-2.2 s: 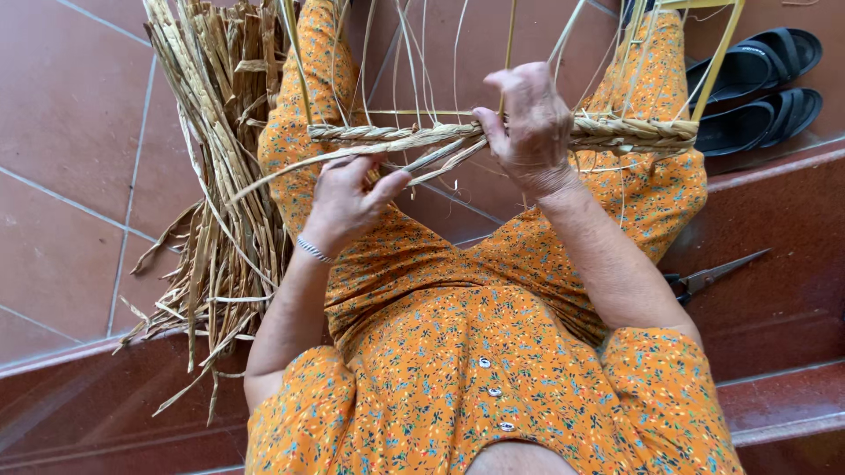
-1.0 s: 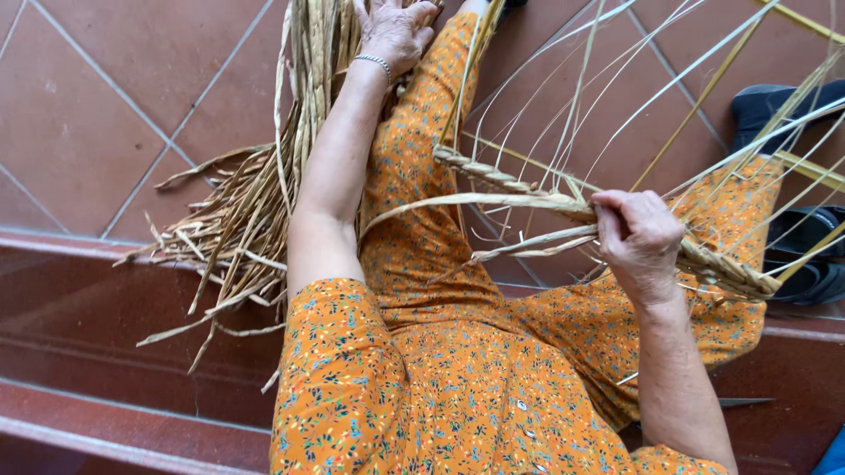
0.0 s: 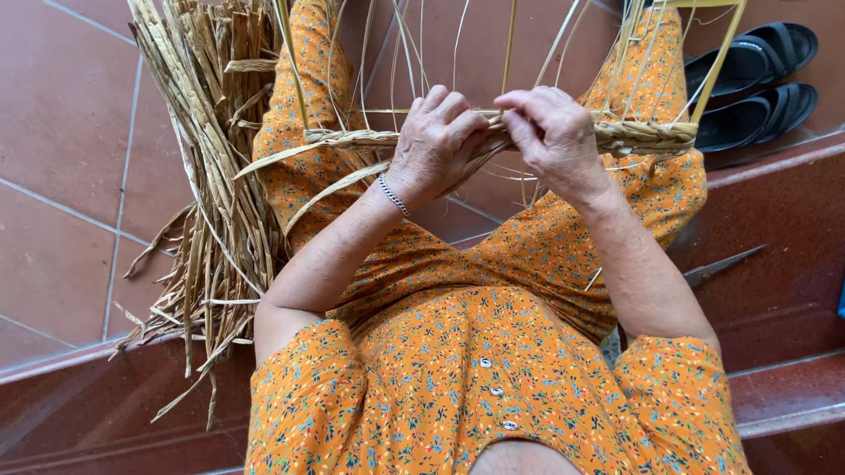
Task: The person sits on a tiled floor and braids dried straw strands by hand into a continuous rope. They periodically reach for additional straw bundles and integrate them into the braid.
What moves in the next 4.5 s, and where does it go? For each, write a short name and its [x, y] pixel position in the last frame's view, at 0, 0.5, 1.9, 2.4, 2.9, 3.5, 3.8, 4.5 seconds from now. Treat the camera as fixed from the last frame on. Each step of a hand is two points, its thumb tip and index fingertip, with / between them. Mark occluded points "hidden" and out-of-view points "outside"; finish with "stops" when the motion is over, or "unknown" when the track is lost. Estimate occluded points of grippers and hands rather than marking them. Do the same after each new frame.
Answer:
left hand: [492, 139]/[483, 125] [453, 200]/[444, 188] [425, 92]/[420, 74] [423, 154]/[416, 147] [426, 185]/[411, 168] [366, 74]/[356, 74] [436, 125]/[431, 118] [362, 117]/[382, 130]
right hand: [510, 113]/[506, 102] [486, 113]/[475, 102] [470, 122]/[464, 122] [458, 115]/[475, 120] [462, 108]/[506, 68] [461, 129]/[455, 114] [463, 110]/[460, 105] [453, 105]/[452, 98]

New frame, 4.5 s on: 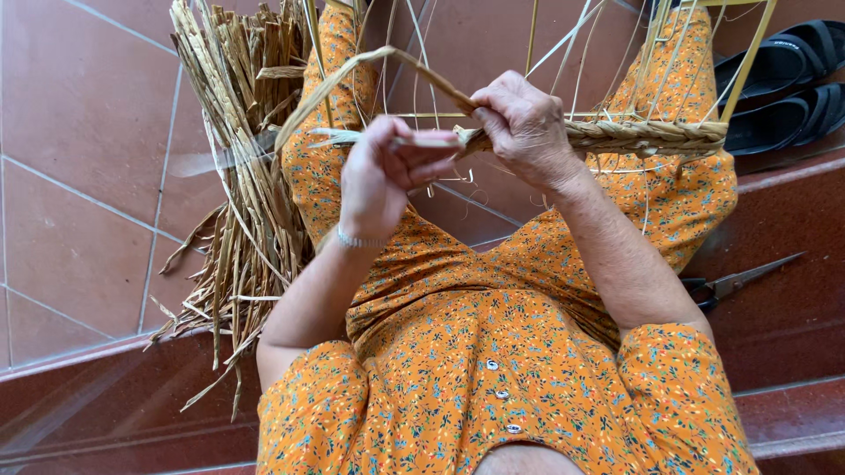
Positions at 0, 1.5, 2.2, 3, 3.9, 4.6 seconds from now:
left hand: [385, 120]/[403, 132] [436, 184]/[419, 160] [449, 130]/[446, 120] [421, 137]/[411, 95] [373, 154]/[361, 156] [431, 46]/[421, 51]
right hand: [474, 109]/[473, 102] [469, 106]/[491, 57] [470, 112]/[465, 107] [455, 125]/[453, 120] [448, 121]/[437, 104] [457, 110]/[450, 107]

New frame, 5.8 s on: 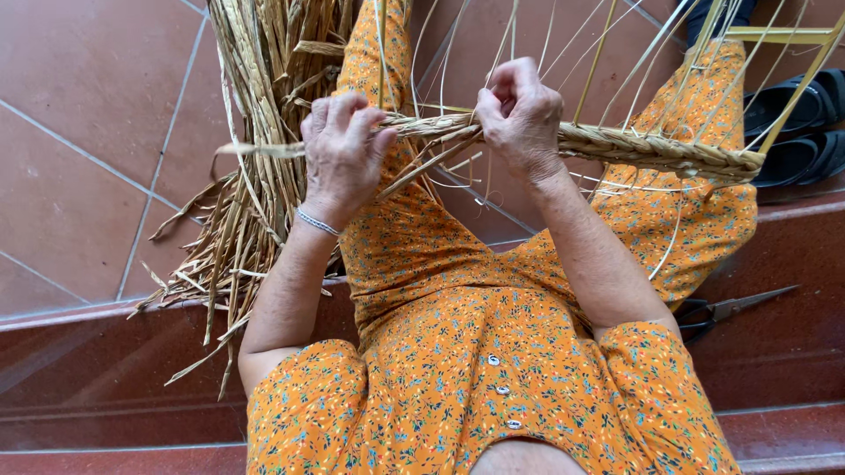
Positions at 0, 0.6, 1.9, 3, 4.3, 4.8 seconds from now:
braided straw piece on a yellow frame: [568, 140] [569, 138] [572, 138] [585, 138] [580, 139] [576, 138]
dried straw strand: hidden hidden hidden [255, 47] [345, 103] [358, 107]
left hand: [399, 138]/[380, 127] [423, 104]/[420, 95] [422, 139]/[411, 105] [257, 24]/[251, 15] [458, 122]/[447, 114] [376, 144]/[372, 139]
right hand: [486, 89]/[496, 80] [460, 115]/[458, 100] [445, 119]/[451, 116] [485, 114]/[490, 108] [476, 104]/[484, 100] [452, 108]/[442, 96]

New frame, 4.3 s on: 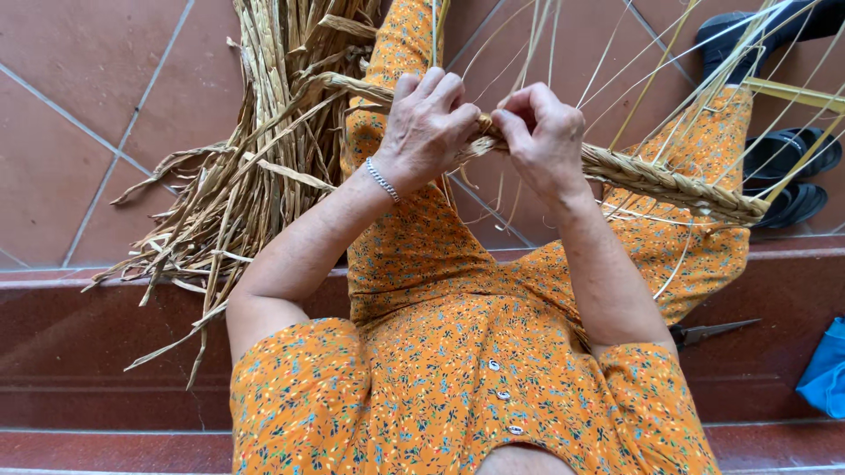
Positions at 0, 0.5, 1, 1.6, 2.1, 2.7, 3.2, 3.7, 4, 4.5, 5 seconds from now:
left hand: [478, 127]/[469, 117] [392, 138]/[388, 132] [456, 100]/[453, 87] [375, 74]/[382, 79] [438, 97]/[419, 33] [395, 167]/[380, 144] [438, 91]/[428, 80] [374, 61]/[379, 73] [447, 91]/[445, 76] [411, 93]/[394, 85] [387, 138]/[375, 131]
right hand: [497, 111]/[506, 108] [475, 112]/[467, 98] [483, 111]/[479, 105] [478, 104]/[477, 91] [457, 121]/[454, 103] [462, 91]/[458, 75] [460, 103]/[456, 94] [459, 98]/[456, 92] [442, 101]/[448, 94] [456, 87]/[461, 94] [446, 80]/[445, 67]

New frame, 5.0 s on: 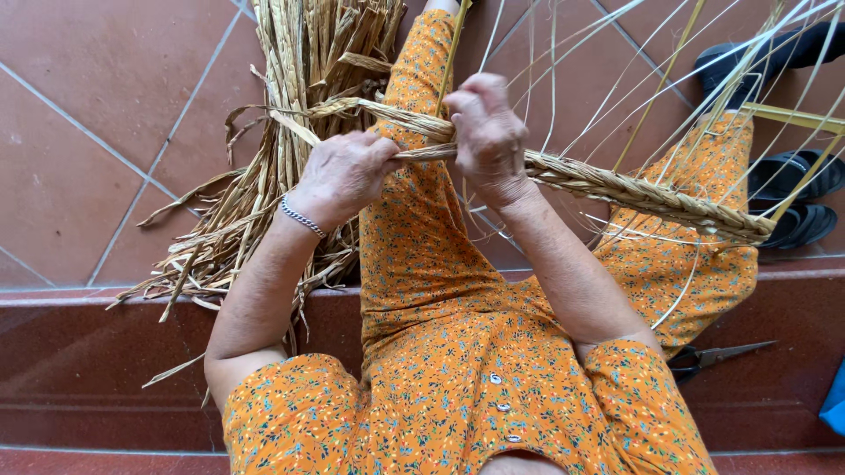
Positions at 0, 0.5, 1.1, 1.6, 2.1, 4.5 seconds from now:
braided straw piece on a yellow frame: [605, 186] [603, 182] [604, 184] [600, 183] [562, 176] [633, 165]
left hand: [400, 163]/[388, 157] [445, 123]/[452, 101] [449, 90]/[467, 49] [302, 39]/[339, 63] [384, 89]/[384, 86] [641, 180]/[645, 173]
right hand: [455, 109]/[455, 97] [463, 111]/[463, 109] [447, 110]/[449, 99] [544, 128]/[539, 120] [739, 214]/[751, 210] outside

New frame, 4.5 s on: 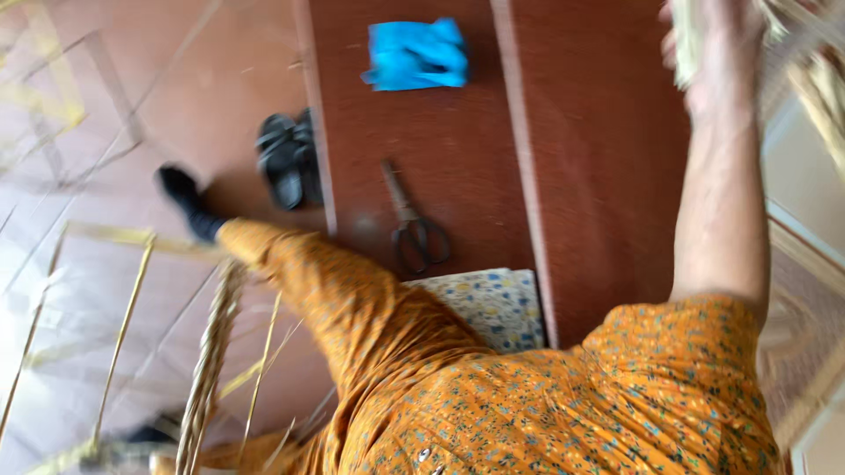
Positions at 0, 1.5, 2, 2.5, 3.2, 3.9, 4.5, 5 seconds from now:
braided straw piece on a yellow frame: [211, 350] hidden hidden [249, 345] [221, 366] [223, 356] [191, 430] [259, 318]
tied bundle of thin pale strips: [687, 40] [404, 103] [367, 137] [226, 296] stops
single thin pale strip: hidden hidden hidden [239, 410] [278, 457] [301, 434] [287, 426] [326, 435]
right hand: outside [444, 112]/[446, 91] [446, 123]/[443, 116] [320, 358]/[308, 362] [232, 458]/[226, 465] [140, 449]/[169, 449] outside [218, 428]/[203, 425]

